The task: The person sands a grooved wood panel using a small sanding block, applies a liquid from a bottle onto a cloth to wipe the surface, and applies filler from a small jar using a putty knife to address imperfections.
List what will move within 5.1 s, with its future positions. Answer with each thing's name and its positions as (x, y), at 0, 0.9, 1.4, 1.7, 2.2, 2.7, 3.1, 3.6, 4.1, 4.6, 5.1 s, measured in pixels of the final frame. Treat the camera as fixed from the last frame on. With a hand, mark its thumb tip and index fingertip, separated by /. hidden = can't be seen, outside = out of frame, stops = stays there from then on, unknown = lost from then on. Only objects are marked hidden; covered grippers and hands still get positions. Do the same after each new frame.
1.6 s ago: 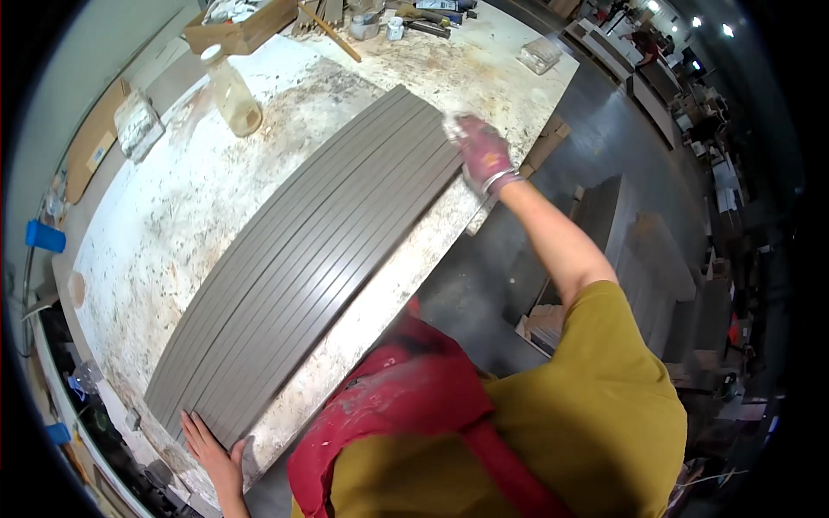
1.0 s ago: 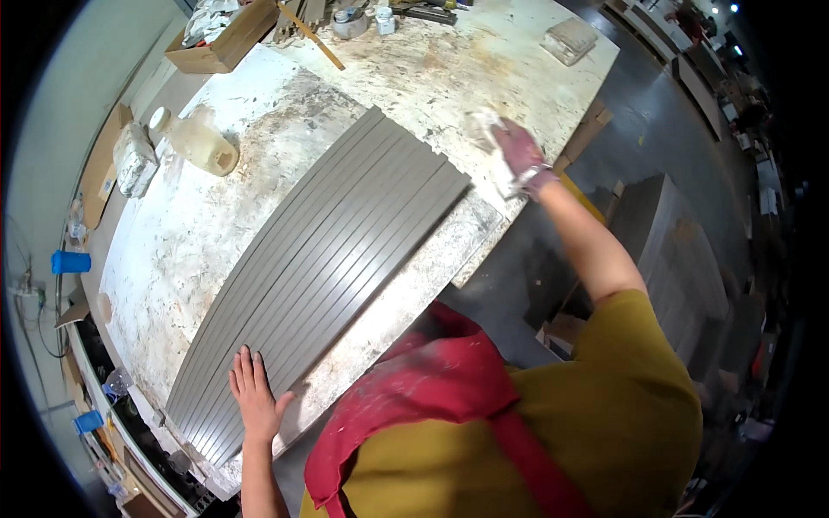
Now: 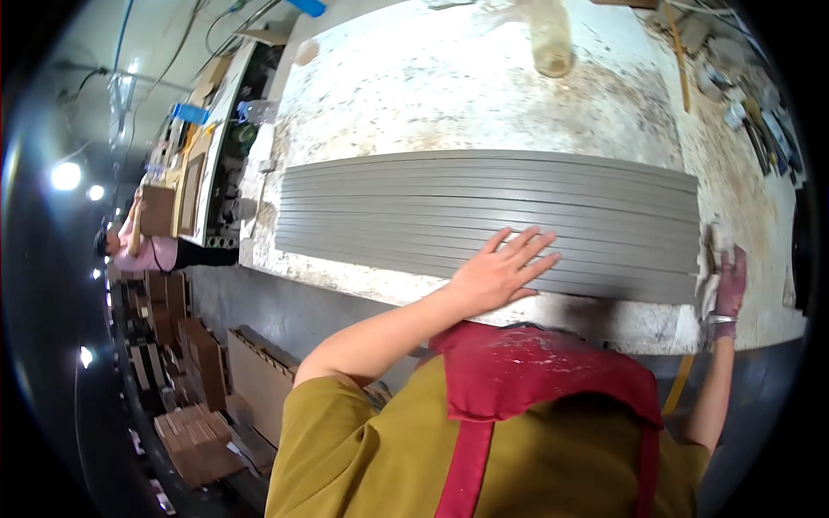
white wiping cloth: (709, 272) hidden hidden (688, 261) stops
stack of grey wood strips: (479, 246) (464, 249) (469, 250) (457, 258) (456, 255) (453, 284) (439, 281) (448, 272) (410, 275) (424, 282) (430, 285)
left hand: (535, 295)/(555, 256) (280, 230)/(285, 225) (285, 224)/(290, 220) (285, 224)/(290, 219) (288, 222)/(292, 221) (287, 225)/(292, 238) (281, 220)/(289, 234) (415, 216)/(422, 168) (264, 230)/(254, 223) (272, 237)/(283, 238) (271, 238)/(285, 241)
right hand: (727, 257)/(733, 244) (722, 278)/(710, 255) (728, 267)/(717, 251) (725, 291)/(716, 278) (734, 289)/(723, 275) (716, 274)/(701, 300) (715, 263)/(703, 274) (619, 245)/(619, 199) (518, 317)/(537, 263) (522, 319)/(543, 268) (528, 312)/(542, 268)

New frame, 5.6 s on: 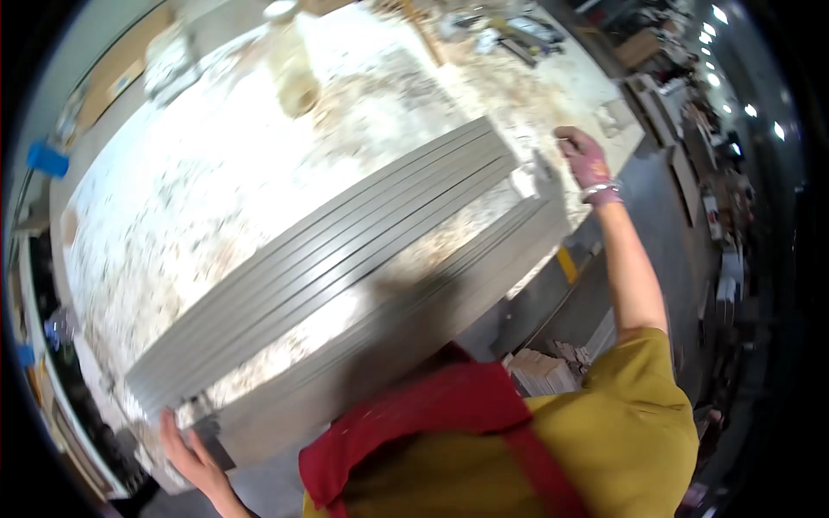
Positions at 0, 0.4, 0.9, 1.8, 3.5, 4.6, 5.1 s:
stack of grey wood strips: (408, 337) (394, 340) (307, 369) (280, 361) (305, 370) (321, 376) (320, 372)
small sanding block: (104, 376) (104, 376) (104, 376) (110, 353) (202, 429) (206, 397) (174, 414)
left hand: (188, 432)/(168, 416) (301, 431)/(253, 398) (320, 422)/(274, 388) (271, 407)/(255, 392) (267, 429)/(253, 414) stops
right hand: (561, 145)/(557, 135) (524, 159)/(531, 132) (242, 268)/(221, 250) (115, 350)/(105, 347) (218, 427)/(199, 420) (222, 400)/(204, 380) (186, 412)/(177, 405)

